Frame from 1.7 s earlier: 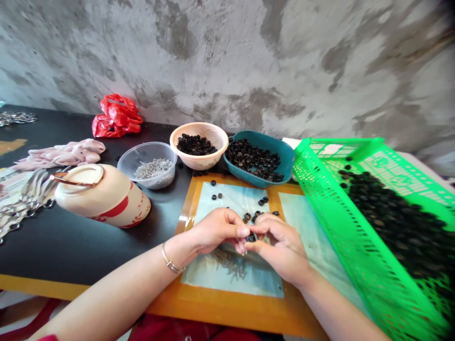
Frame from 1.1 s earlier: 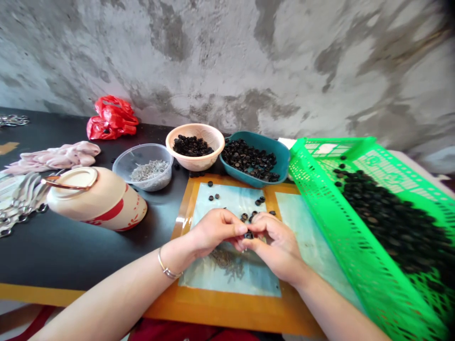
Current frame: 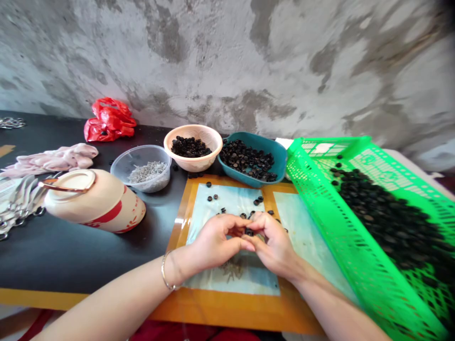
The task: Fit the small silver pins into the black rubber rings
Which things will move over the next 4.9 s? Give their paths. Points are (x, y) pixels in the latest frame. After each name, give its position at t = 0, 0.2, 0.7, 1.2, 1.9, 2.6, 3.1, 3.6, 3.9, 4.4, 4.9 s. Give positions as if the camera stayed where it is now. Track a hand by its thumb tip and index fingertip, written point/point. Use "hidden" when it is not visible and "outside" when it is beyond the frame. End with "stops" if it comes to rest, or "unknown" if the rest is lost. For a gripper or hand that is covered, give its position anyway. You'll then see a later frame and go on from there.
black rubber ring: (223, 210) (223, 210) (223, 210) (223, 210) (223, 210) (225, 220) (235, 219) (248, 218) stops
left hand: (257, 248)/(257, 231) (257, 248)/(255, 231) (253, 229)/(249, 224) (250, 223)/(251, 223) (232, 214)/(233, 215) (231, 224)/(231, 222) (239, 218)/(238, 214) (245, 221)/(245, 213) (244, 222)/(242, 221) (250, 225)/(240, 228) (252, 230)/(242, 221)
right hand: (244, 234)/(251, 234) (244, 234)/(251, 234) (248, 228)/(246, 222) (252, 230)/(248, 229) (319, 193)/(302, 192) (241, 261)/(242, 266) (246, 242)/(243, 244) (250, 221)/(251, 222) (249, 224)/(253, 224) (247, 223)/(252, 229) (250, 226)/(250, 233)

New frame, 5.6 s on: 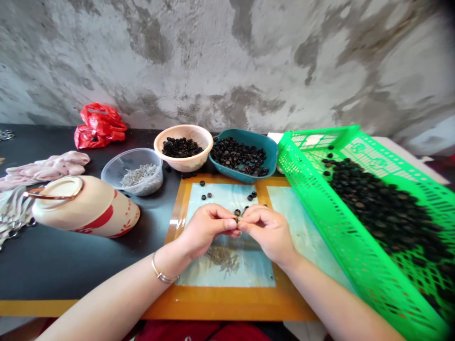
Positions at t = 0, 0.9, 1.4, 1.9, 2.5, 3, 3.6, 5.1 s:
black rubber ring: hidden (250, 215) (245, 214) (244, 215) (244, 222) (243, 223) (243, 224) (238, 225)
right hand: (237, 222)/(242, 230) (253, 216)/(250, 212) (245, 220)/(244, 211) (243, 222)/(244, 213) (244, 226)/(244, 216) (244, 227)/(244, 218) (244, 229)/(244, 219) (239, 229)/(239, 223)

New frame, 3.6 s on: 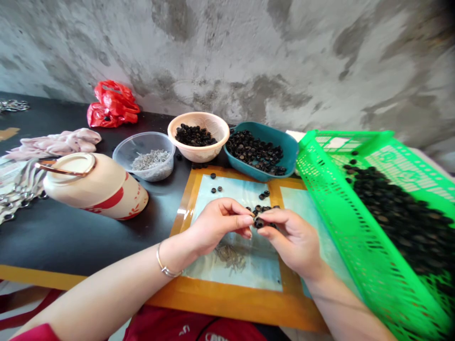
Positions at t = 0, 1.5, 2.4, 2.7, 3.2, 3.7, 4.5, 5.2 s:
left hand: (257, 219)/(249, 219) (256, 217)/(246, 224) (255, 222)/(252, 230) (255, 222)/(254, 230) (257, 216)/(259, 232) (265, 244)/(267, 221) (267, 243)/(262, 223) (261, 227)/(260, 226)
right hand: (258, 229)/(259, 219) (252, 229)/(253, 222) (255, 233)/(255, 219) (252, 236)/(243, 214) (254, 230)/(250, 219) (253, 229)/(249, 225) (254, 230)/(249, 221) (254, 227)/(250, 220)

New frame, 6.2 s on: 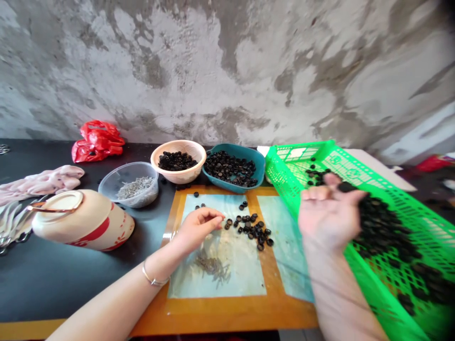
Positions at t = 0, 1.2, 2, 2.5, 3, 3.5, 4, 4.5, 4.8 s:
black rubber ring: hidden hidden (228, 223) hidden hidden hidden hidden (219, 218) (220, 218)
left hand: (225, 218)/(222, 218) (216, 226)/(219, 227) (229, 230)/(223, 225) (215, 208)/(209, 207) (195, 192)/(191, 195) (187, 189)/(185, 191) (192, 193)/(191, 193) (220, 214)/(220, 219) (221, 214)/(220, 219)
right hand: (360, 191)/(324, 182) (228, 244)/(229, 245) (231, 226)/(231, 229) (236, 217)/(234, 215) (214, 201)/(212, 203) (192, 196)/(194, 191) (204, 196)/(202, 196) (221, 209)/(227, 215) (220, 211)/(225, 216)

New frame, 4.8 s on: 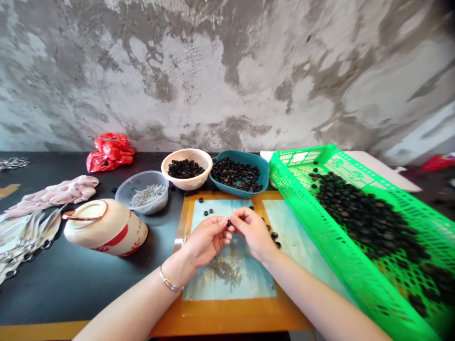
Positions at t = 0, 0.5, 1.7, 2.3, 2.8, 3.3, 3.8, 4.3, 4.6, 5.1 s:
black rubber ring: (230, 223) hidden (227, 234) (225, 232) (226, 235) hidden hidden hidden hidden hidden
black rubber ring: hidden hidden (237, 231) (234, 234) (233, 236) (231, 237) (231, 239) (231, 246) stops
left hand: (231, 219)/(230, 223) (234, 220)/(231, 227) (228, 234)/(227, 231) (225, 233)/(226, 230) (226, 235)/(225, 233) (229, 237)/(227, 236) (229, 236)/(228, 237) (231, 238)/(228, 246) (230, 240)/(228, 248) (230, 244)/(227, 249)
right hand: (230, 216)/(234, 220) (230, 222)/(236, 229) (239, 235)/(232, 226) (235, 239)/(231, 230) (233, 240)/(230, 231) (233, 241)/(229, 233) (233, 242)/(229, 236) (230, 251)/(231, 244) (229, 253)/(232, 247) (227, 254)/(220, 242)

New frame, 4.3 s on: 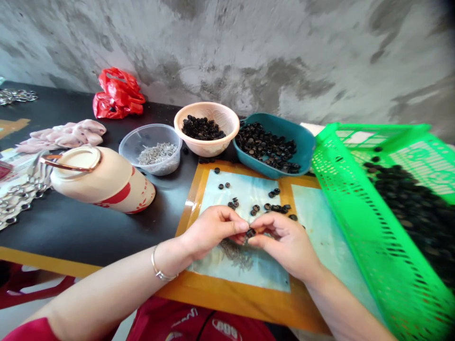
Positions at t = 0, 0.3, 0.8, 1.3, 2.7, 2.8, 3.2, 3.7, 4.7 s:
black rubber ring: (250, 233) (251, 236) (252, 239) (256, 239) (258, 234) (258, 234) (271, 230) hidden hidden
left hand: (255, 226)/(246, 232) (254, 229)/(246, 235) (253, 234)/(246, 236) (256, 235)/(246, 233) (261, 244)/(258, 226) (256, 234)/(254, 233) (256, 228)/(253, 229) (240, 216)/(243, 210) (239, 218)/(241, 215)
right hand: (247, 238)/(250, 229) (247, 240)/(251, 233) (245, 243)/(239, 227) (250, 243)/(246, 231) (256, 235)/(256, 229) (255, 235)/(255, 227) (264, 234)/(258, 228) outside/(383, 187) (259, 248)/(257, 253)

